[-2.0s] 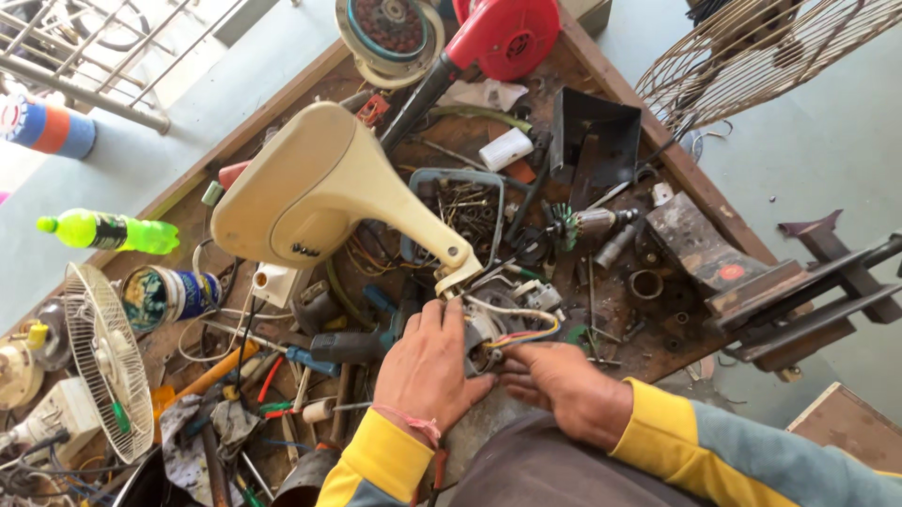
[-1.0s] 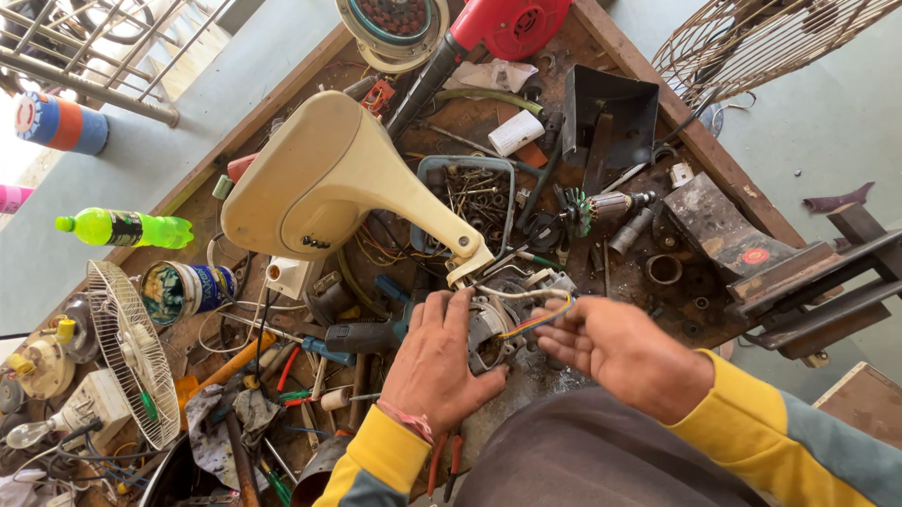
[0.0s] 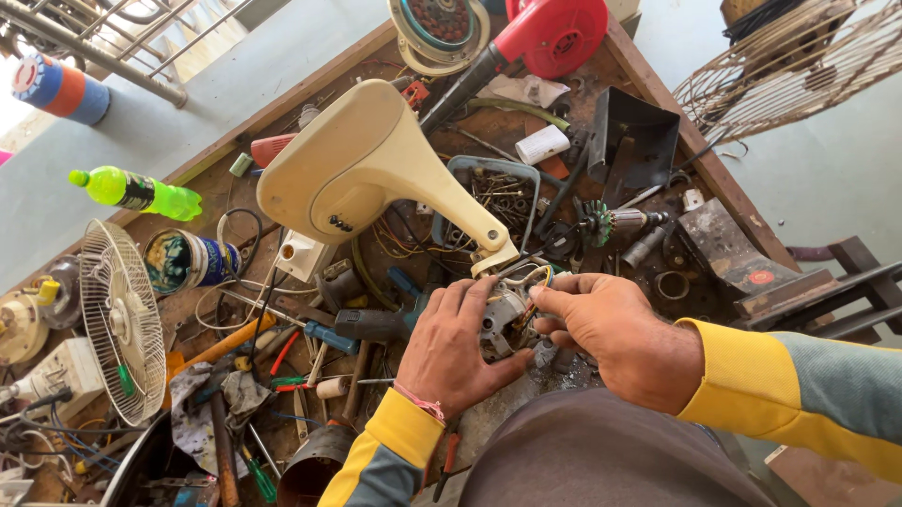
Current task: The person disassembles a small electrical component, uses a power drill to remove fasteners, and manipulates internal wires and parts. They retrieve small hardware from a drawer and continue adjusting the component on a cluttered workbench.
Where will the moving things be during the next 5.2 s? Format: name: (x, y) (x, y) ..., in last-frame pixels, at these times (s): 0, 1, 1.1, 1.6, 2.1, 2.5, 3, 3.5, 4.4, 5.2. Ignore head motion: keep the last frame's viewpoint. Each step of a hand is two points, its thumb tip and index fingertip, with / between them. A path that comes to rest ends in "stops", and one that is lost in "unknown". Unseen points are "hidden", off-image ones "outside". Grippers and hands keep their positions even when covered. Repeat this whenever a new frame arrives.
grey metal motor end cover: (502, 315) (516, 311) (525, 311) (548, 314) (555, 301) (560, 303) (563, 296) stops
fan motor with copper windings: (502, 339) hidden hidden hidden hidden (500, 321) stops
left hand: (530, 356)/(489, 275) (546, 344)/(492, 251) (547, 346)/(506, 248) (566, 369)/(553, 250) (557, 354)/(553, 239) (498, 345)/(492, 303) (498, 331)/(488, 320) stops
right hand: (536, 294)/(541, 294) (567, 286)/(561, 293) (572, 285)/(563, 295) (571, 287)/(564, 304) (579, 299)/(578, 313) (582, 305)/(572, 319) (602, 331)/(590, 341) (596, 348)/(584, 357) (555, 350)/(548, 364) (557, 349)/(548, 360)

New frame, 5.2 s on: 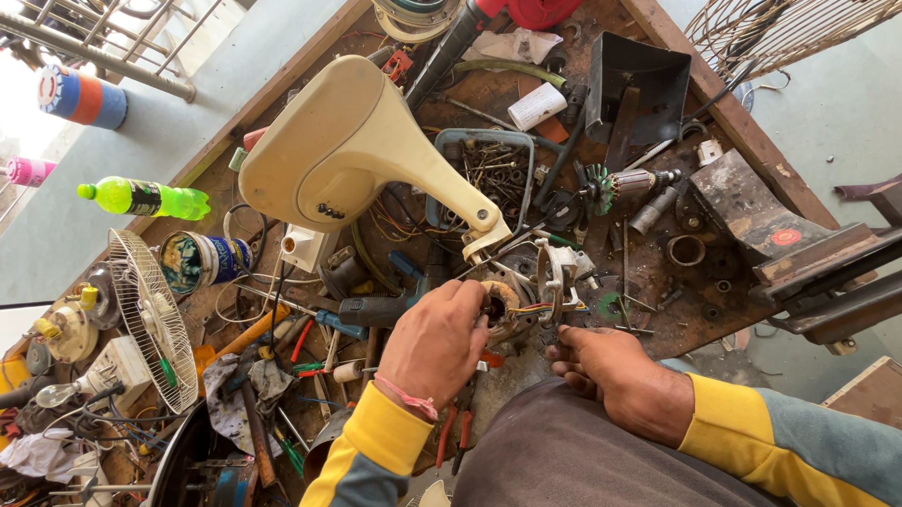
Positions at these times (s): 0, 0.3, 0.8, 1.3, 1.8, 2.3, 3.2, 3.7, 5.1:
fan motor with copper windings: (496, 306) (493, 307) (490, 294) (490, 294) (495, 302) (482, 284) (485, 286) (488, 288) (485, 280)
small dark washer: hidden hidden (497, 333) (498, 390) (610, 396) (686, 396) (787, 396) (783, 388) hidden
left hand: (485, 320)/(477, 305) (477, 318)/(465, 304) (495, 350)/(497, 327) (483, 417)/(490, 392) (443, 354)/(436, 336) (468, 297)/(446, 282) (470, 298)/(460, 288) (481, 300)/(460, 283) (473, 298)/(458, 283)
right hand: (565, 330)/(557, 341) (566, 334)/(558, 347) (530, 328)/(513, 341) (531, 386)/(514, 392) (635, 403)/(616, 411) (810, 417)/(789, 419) (804, 399)/(783, 408) (802, 391)/(780, 401) (832, 395)/(811, 401)

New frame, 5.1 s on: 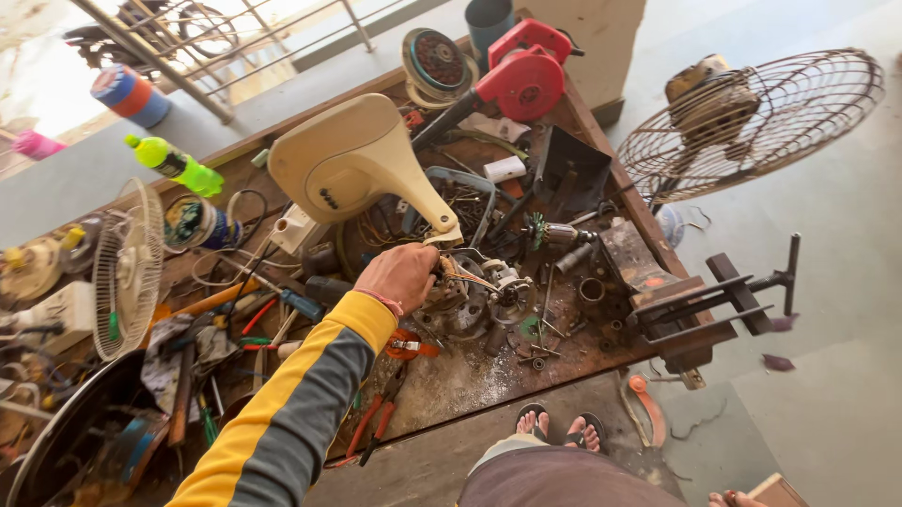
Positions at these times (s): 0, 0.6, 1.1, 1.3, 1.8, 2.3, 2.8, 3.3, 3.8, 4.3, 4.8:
left hand: (432, 278)/(424, 265) (770, 311)/(768, 292) outside outside outside outside outside outside outside outside outside
right hand: (716, 470)/(700, 475) outside outside outside outside outside outside outside outside outside outside

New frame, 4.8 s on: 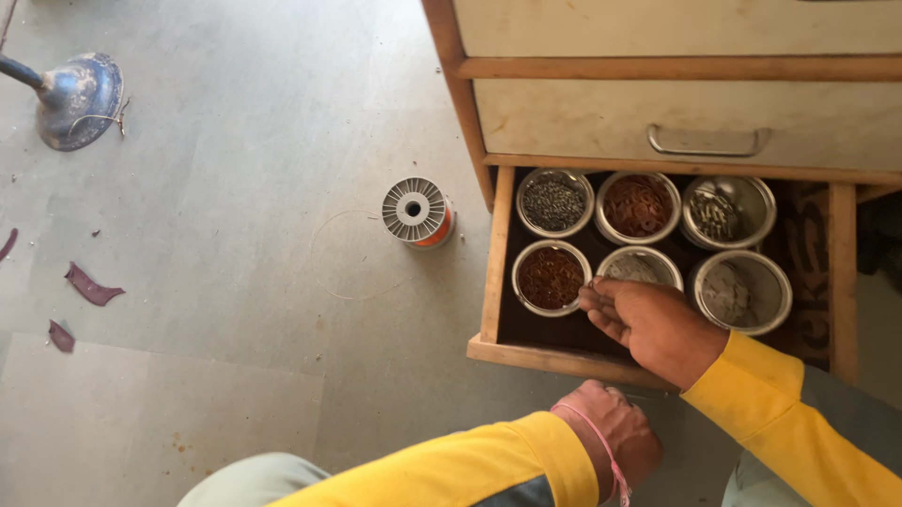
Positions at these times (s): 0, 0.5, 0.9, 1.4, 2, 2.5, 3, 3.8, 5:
wooden drawer with steel bowls: (665, 275) (669, 294) stops
small dark washer: (591, 283) hidden hidden hidden hidden hidden hidden (556, 302) hidden
left hand: (624, 466)/(614, 465) (618, 473)/(605, 458) (538, 352)/(535, 348) (541, 333)/(517, 321) (570, 352)/(533, 307) (575, 361)/(534, 318) (539, 329)/(531, 316) (525, 317)/(554, 312) (620, 328)/(618, 326)
right hand: (602, 282)/(591, 286) (597, 278)/(585, 283) (616, 258)/(598, 261) (618, 260)/(598, 264) (628, 261)/(610, 265) (623, 261)/(606, 265) (623, 258)/(606, 262) (561, 307)/(557, 303) (673, 231)/(667, 238)

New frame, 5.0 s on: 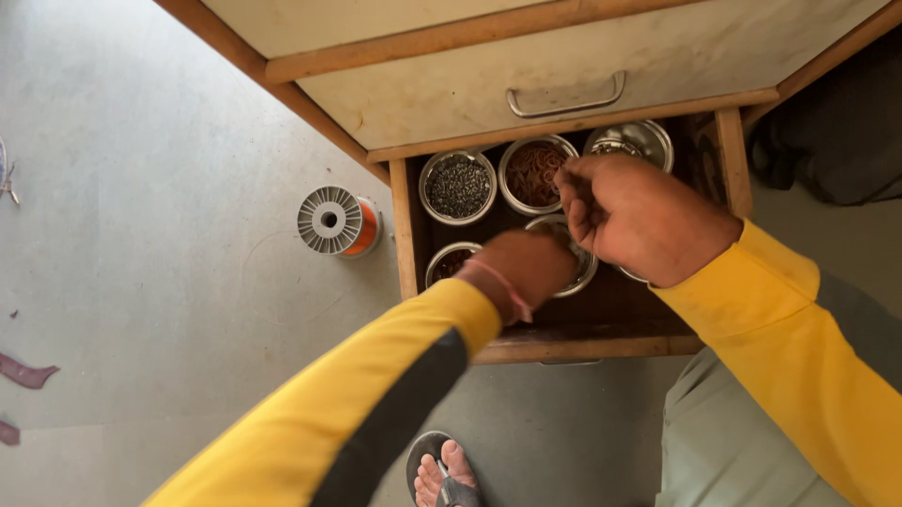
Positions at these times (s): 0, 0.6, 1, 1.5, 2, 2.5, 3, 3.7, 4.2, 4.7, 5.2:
small whitish washer: hidden hidden hidden hidden hidden (562, 237) (555, 231) (554, 233) (558, 228) (554, 222) (554, 213)
left hand: (546, 275)/(545, 274) (588, 266)/(579, 268) (556, 261)/(556, 261) (547, 251)/(543, 239) (555, 251)/(539, 240) (560, 241)/(551, 234) (544, 231)/(547, 233) (553, 237)/(549, 231) (556, 231)/(555, 222) (553, 220)/(559, 217) (549, 213)/(561, 211)
right hand: (575, 162)/(569, 171) (600, 164)/(593, 173) (609, 173)/(598, 178) (618, 182)/(610, 189) (599, 191)/(591, 199) (565, 242)/(559, 247) (567, 236)/(558, 240) (562, 238)/(557, 242) (573, 236)/(554, 238) (569, 224)/(552, 229) (571, 217)/(557, 223)

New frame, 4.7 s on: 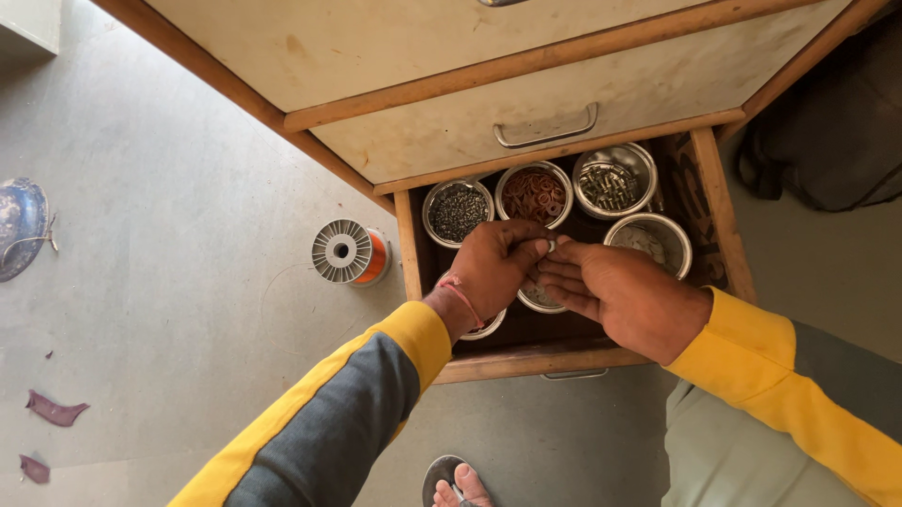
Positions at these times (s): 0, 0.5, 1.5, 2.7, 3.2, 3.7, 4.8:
wooden drawer with steel bowls: (572, 261) (572, 261) (572, 261) (572, 261) (572, 261) (572, 261) (605, 278)
left hand: (548, 244)/(554, 240) (544, 237)/(556, 233) (545, 237)/(553, 236) (547, 237)/(551, 245) (544, 240)/(547, 245) (547, 250)/(547, 255) (583, 392)/(604, 341)
right hand: (564, 246)/(549, 252) (566, 238)/(553, 246) (560, 234)/(551, 244) (560, 249)/(548, 252) (574, 258)/(557, 258) (563, 263)/(552, 267) (625, 241)/(617, 244)

